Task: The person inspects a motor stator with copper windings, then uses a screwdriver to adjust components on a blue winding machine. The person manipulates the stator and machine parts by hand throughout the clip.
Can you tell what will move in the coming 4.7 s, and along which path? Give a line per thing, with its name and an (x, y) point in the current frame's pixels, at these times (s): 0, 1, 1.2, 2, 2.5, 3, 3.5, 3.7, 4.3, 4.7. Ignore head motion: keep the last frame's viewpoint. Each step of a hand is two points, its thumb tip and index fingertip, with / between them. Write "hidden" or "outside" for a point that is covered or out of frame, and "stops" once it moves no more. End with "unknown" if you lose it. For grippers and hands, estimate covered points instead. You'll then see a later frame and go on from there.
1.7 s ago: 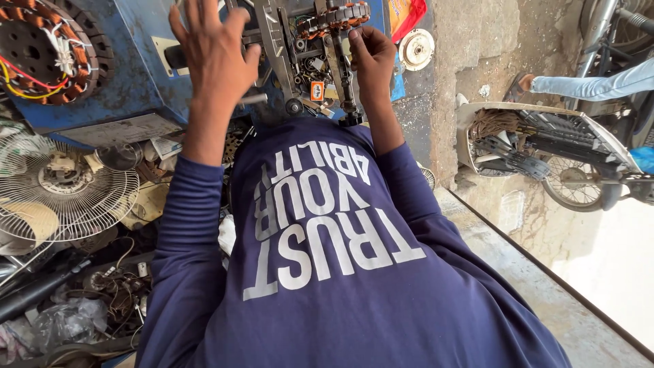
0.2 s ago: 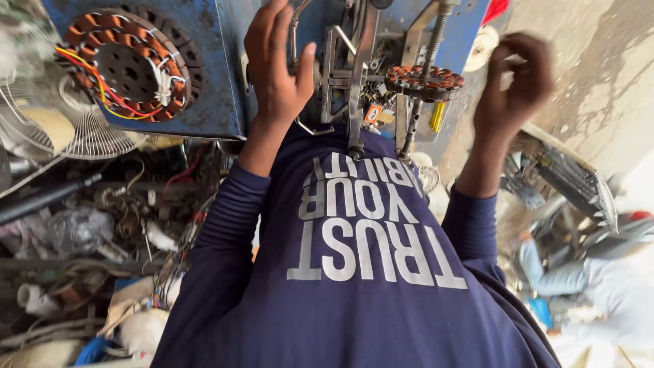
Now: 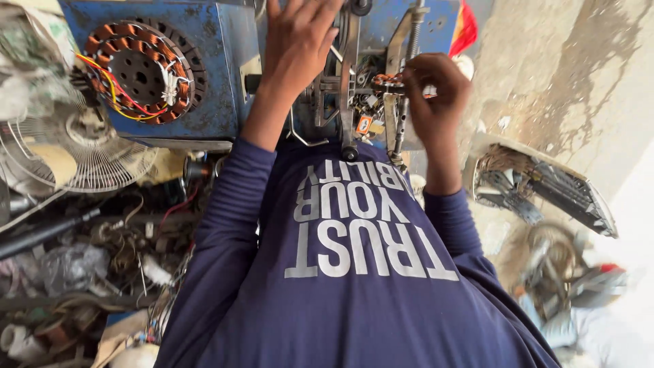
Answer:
small copper-wound stator without lead wires: (407, 85) (402, 59) (402, 59) (402, 59) (402, 59) (402, 59) (402, 59) (402, 59) (419, 63) (417, 70)
left hand: (332, 27)/outside (362, 72)/(355, 72) (348, 86)/(343, 87) (349, 134)/(354, 135) (327, 107)/(332, 109) (335, 111)/(341, 115) (340, 108)/(345, 116) (340, 124)/(339, 115) (412, 102)/(406, 102) (409, 102)/(405, 98)
right hand: (411, 71)/(413, 69) (379, 104)/(385, 81) (370, 109)/(372, 107) (358, 129)/(361, 127) (374, 108)/(370, 104) (357, 111)/(356, 105) (358, 112)/(358, 107) (383, 104)/(386, 100) (432, 58)/(438, 55) (417, 54)/(425, 47)

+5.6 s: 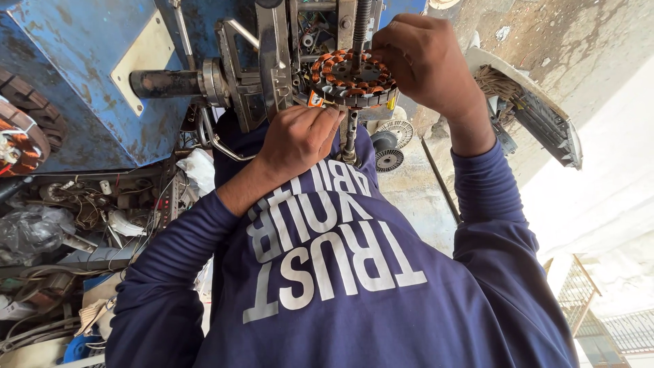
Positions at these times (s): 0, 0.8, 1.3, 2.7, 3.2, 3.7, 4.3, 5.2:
small copper-wound stator without lead wires: (354, 78) (349, 79) (346, 73) (345, 84) (345, 87) (342, 86) (341, 85) (335, 71)
left hand: (341, 117)/(334, 116) (342, 117)/(333, 119) (332, 122)/(334, 115) (333, 123)/(329, 119) (334, 120)/(323, 127) (334, 121)/(324, 124) (334, 119)/(326, 122) (306, 125)/(304, 123)
right hand: (378, 47)/(383, 50) (353, 115)/(345, 95) (345, 116)/(342, 93) (342, 73)/(351, 72) (353, 68)/(361, 65) (372, 84)/(363, 79) (348, 121)/(342, 95) (337, 99)/(341, 81)

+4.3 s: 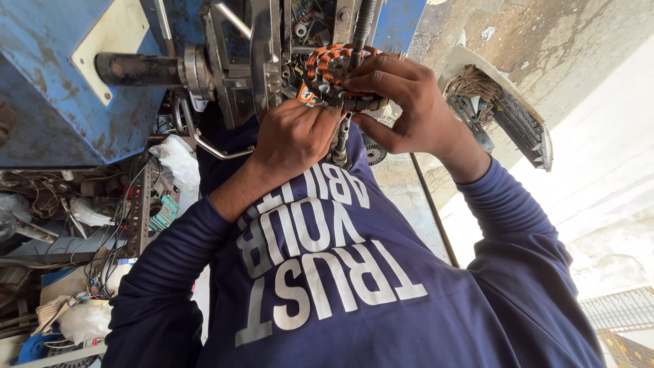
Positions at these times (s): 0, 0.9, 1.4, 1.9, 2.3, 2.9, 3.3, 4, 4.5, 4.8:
small copper-wound stator without lead wires: (349, 78) (344, 105) (349, 96) (346, 91) (346, 106) (355, 105) (354, 103) (363, 104) (368, 139) (368, 139)
left hand: (341, 113)/(332, 116) (311, 119)/(308, 117) (307, 70)/(301, 83) (340, 25)/(326, 14) (344, 23)/(328, 10) (324, 126)/(320, 127) (332, 152)/(329, 150) (333, 152)/(334, 140) (333, 166)/(329, 156) (331, 168)/(325, 162)
right hand: (358, 116)/(354, 88) (348, 93)/(355, 73) (351, 83)/(362, 59) (351, 76)/(361, 52) (362, 85)/(358, 61) (384, 79)/(361, 61) (345, 91)/(356, 67) (359, 91)/(361, 65) (360, 115)/(363, 106) (344, 118)/(335, 116)

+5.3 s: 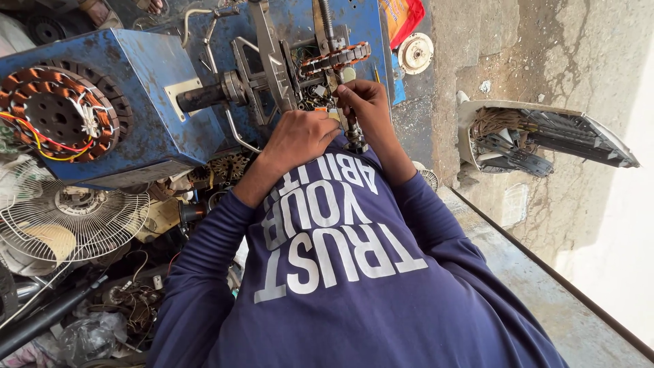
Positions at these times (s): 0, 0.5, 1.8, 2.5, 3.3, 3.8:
small copper-wound stator without lead wires: (335, 59) (335, 59) (318, 70) (328, 80) (326, 80) (330, 84)
left hand: (339, 133)/(331, 131) (337, 139)/(326, 137) (329, 125)/(328, 122) (323, 138)/(316, 143) (319, 145)/(314, 150) (320, 146)/(315, 151)
right hand: (341, 86)/(336, 95) (335, 80)/(335, 86) (321, 84)/(322, 85) (324, 62)/(328, 58) (326, 71)/(330, 71) (329, 75)/(333, 69)

